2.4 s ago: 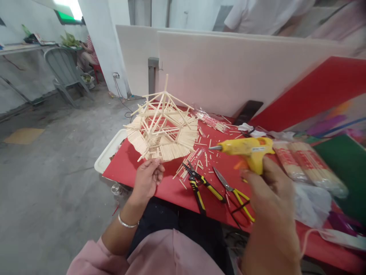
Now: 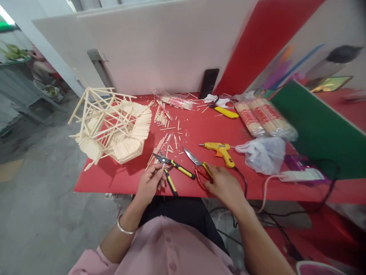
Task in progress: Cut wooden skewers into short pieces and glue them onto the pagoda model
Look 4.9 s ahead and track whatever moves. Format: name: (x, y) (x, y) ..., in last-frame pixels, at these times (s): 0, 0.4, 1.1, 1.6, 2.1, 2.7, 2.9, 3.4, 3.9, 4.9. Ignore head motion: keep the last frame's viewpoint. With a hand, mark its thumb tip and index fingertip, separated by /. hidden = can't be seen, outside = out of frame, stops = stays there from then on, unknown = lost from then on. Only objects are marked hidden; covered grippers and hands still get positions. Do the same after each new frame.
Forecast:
scissors with red and yellow handles: (200, 167) (197, 182) (182, 190) (182, 191) (182, 193) (186, 197) (188, 198) (190, 199) (195, 197) (183, 198)
short wooden skewer piece: (162, 168) (167, 169) (160, 172) (159, 173) (160, 175) (164, 176) (165, 178) (169, 178) (170, 178) (160, 178)
left hand: (163, 169)/(163, 170) (169, 168)/(168, 169) (165, 172)/(168, 174) (163, 173)/(167, 176) (163, 176)/(165, 184) (169, 177)/(166, 187) (172, 177)/(170, 185) (174, 177)/(170, 186) (171, 176)/(171, 181) (166, 179)/(167, 185)
right hand: (210, 179)/(206, 165) (189, 189)/(194, 166) (175, 192)/(174, 172) (174, 195)/(174, 174) (174, 198)/(175, 178) (177, 198)/(178, 181) (178, 199)/(178, 180) (181, 200)/(182, 185) (183, 200)/(180, 184) (175, 203)/(179, 183)

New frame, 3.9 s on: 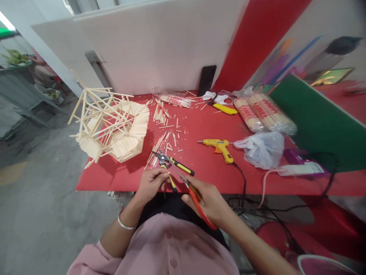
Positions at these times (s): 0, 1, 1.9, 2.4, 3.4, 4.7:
yellow hot glue gun: (220, 147) (220, 147) (220, 147) (227, 145) hidden (121, 137)
scissors with red and yellow handles: (191, 191) (180, 193) (187, 156) (172, 163) stops
short wooden skewer piece: (169, 174) (159, 174) (157, 168) (116, 173) (112, 152) (112, 152)
left hand: (169, 172)/(169, 177) (164, 175)/(165, 181) (159, 169)/(159, 171) (116, 169)/(121, 171) (110, 150)/(116, 160) (109, 154)/(116, 157)
right hand: (181, 195)/(179, 180) (174, 199)/(177, 179) (203, 158)/(201, 149) (226, 153)/(230, 153) unknown

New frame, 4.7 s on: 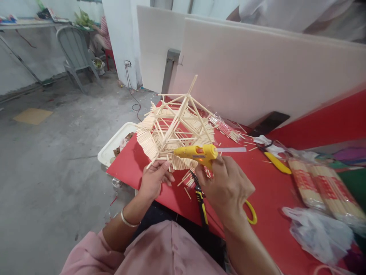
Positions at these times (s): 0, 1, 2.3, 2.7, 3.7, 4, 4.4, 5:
yellow hot glue gun: (199, 154) (196, 154) (208, 166) (209, 167) (208, 168) (209, 168) (208, 169) (222, 169)
left hand: (171, 162)/(168, 164) (168, 161)/(166, 165) (172, 160)/(169, 167) (172, 160)/(168, 168) (173, 159)/(169, 170) (172, 159)/(169, 170) (173, 159)/(169, 169) (163, 166)/(168, 174)
right hand: (204, 164)/(208, 155) (205, 161)/(208, 157) (211, 172)/(218, 169) (211, 173)/(218, 173) (211, 175)/(218, 174) (210, 174)/(218, 174) (208, 175)/(217, 176) (213, 178)/(229, 186)

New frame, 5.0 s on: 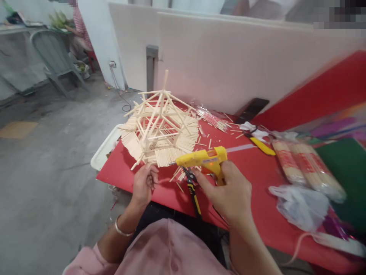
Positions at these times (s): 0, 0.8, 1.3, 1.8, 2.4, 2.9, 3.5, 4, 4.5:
yellow hot glue gun: (206, 160) (245, 174) stops
long wooden skewer: hidden hidden hidden hidden hidden hidden (203, 142) (215, 205) (228, 209)
left hand: (150, 165)/(157, 172) (199, 179)/(195, 193) (203, 174)/(199, 184) (209, 154)/(205, 161) (205, 155)/(201, 161) (202, 152)/(198, 158) (208, 156)/(203, 162) (240, 227)/(229, 211) (198, 211)/(196, 204)
right hand: (197, 169)/(213, 175) (254, 180)/(251, 174) (219, 149)/(216, 148) (217, 130)/(220, 128) (188, 128)/(191, 124) (185, 131)/(188, 127) (204, 137)/(206, 134) (240, 222)/(225, 216) (273, 212)/(257, 202)

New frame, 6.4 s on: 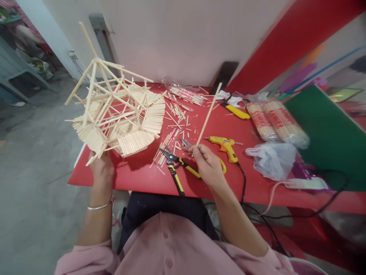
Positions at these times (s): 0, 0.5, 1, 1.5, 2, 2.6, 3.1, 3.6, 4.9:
long wooden skewer: (208, 118) (174, 151) (203, 148) (174, 159) (171, 149) stops
right hand: (192, 149)/(186, 153) (183, 167)/(176, 164) (202, 173)/(194, 173) (186, 186)/(184, 197) (180, 172)/(177, 179) (182, 170)/(179, 177) (181, 168)/(178, 177) (181, 169)/(178, 178) (180, 170)/(179, 182)

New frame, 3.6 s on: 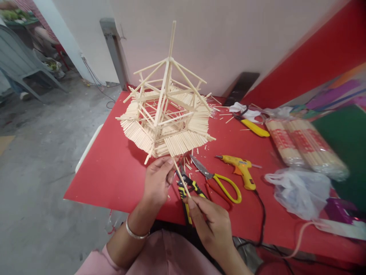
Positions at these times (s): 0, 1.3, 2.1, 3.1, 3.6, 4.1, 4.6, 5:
black and yellow cutting pliers: (188, 189) (188, 189) (187, 185) (201, 218) (200, 218) (200, 221) (198, 218) (203, 229)
long wooden skewer: (179, 172) (179, 172) (179, 211) (188, 219) (183, 211) (180, 208) (181, 207) (182, 201)
left hand: (175, 158)/(175, 161) (175, 158)/(175, 160) (188, 198)/(184, 198) (198, 215)/(196, 217) (193, 213)/(196, 213) (190, 211)/(185, 220) (196, 211)/(180, 216) (186, 200)/(186, 204)
right hand: (190, 201)/(185, 210) (188, 202)/(186, 216) (191, 208)/(198, 183) (211, 252)/(206, 204) (209, 250)/(205, 205) (209, 251)/(201, 208) (208, 248)/(199, 205) (214, 274)/(190, 231)

